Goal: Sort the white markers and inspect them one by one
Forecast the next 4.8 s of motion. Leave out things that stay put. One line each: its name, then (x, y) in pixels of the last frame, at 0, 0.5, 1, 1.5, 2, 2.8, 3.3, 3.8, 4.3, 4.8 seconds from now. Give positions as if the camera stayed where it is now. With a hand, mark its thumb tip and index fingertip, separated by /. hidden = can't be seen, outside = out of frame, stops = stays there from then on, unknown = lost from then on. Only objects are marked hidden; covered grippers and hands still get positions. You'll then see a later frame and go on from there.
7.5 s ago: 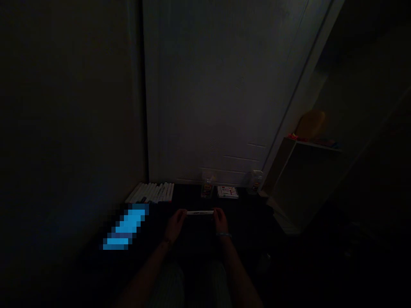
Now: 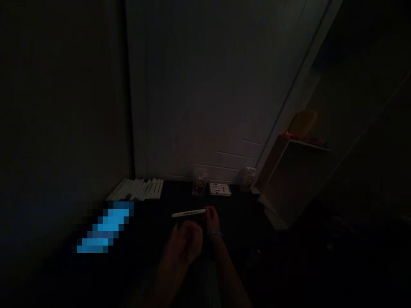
white marker: (189, 213) (190, 212) (190, 213) (190, 212) (190, 213) (189, 212) (190, 213) (190, 211) (183, 214) (198, 216)
right hand: (208, 210)/(205, 210) (207, 211)/(204, 210) (207, 211)/(204, 215) (207, 211)/(204, 211) (207, 210)/(204, 215) (208, 211)/(204, 211) (207, 210)/(204, 208) (207, 210)/(204, 212) (195, 218)/(194, 215) (194, 222)/(193, 216)

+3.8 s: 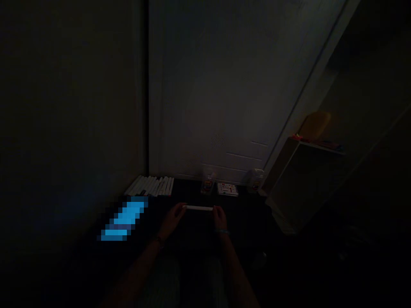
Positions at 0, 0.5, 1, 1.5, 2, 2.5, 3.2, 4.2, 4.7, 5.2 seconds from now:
white marker: (199, 208) (192, 210) (207, 213) (209, 218) (206, 215) (203, 210) (202, 216) (202, 219) (195, 207) (202, 208)
left hand: (186, 208)/(187, 205) (180, 205)/(182, 206) (209, 214)/(211, 210) (211, 220)/(212, 215) (209, 216)/(208, 213) (188, 207)/(190, 205) (203, 219)/(207, 213) (203, 216)/(208, 210) (201, 210)/(200, 206) (192, 205)/(195, 201)
right hand: (215, 208)/(212, 210) (204, 215)/(202, 212) (202, 218)/(202, 213) (204, 218)/(202, 214) (205, 216)/(203, 211) (209, 214)/(209, 209) (203, 217)/(202, 212) (200, 219)/(199, 217) (212, 210)/(213, 204) (216, 209)/(210, 210)

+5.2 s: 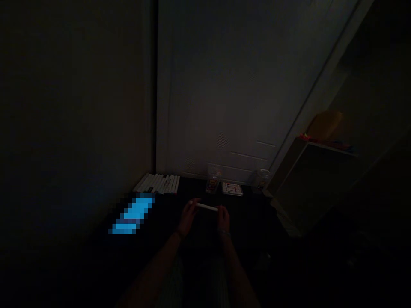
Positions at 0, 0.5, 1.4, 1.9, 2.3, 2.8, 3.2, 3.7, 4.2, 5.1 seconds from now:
white marker: (207, 207) (206, 207) (218, 176) hidden hidden hidden hidden hidden hidden hidden
white marker: (177, 184) (177, 184) (177, 184) (177, 184) (177, 184) (183, 186) (189, 194) (205, 209) stops
left hand: (197, 203)/(200, 199) (194, 202)/(197, 201) (189, 202)/(197, 203) (187, 206)/(192, 206) (177, 213)/(180, 216) (181, 212)/(184, 213) (183, 210)/(186, 211) (196, 204)/(196, 208) (191, 203)/(192, 203) (190, 202)/(191, 207)
right hand: (220, 208)/(215, 209) (220, 208)/(218, 206) (219, 167)/(219, 167) (204, 177)/(201, 172) (179, 193)/(179, 188) (179, 195)/(181, 192) (199, 200)/(196, 198) (221, 206)/(216, 208) (219, 208)/(216, 205) (221, 207)/(216, 209)

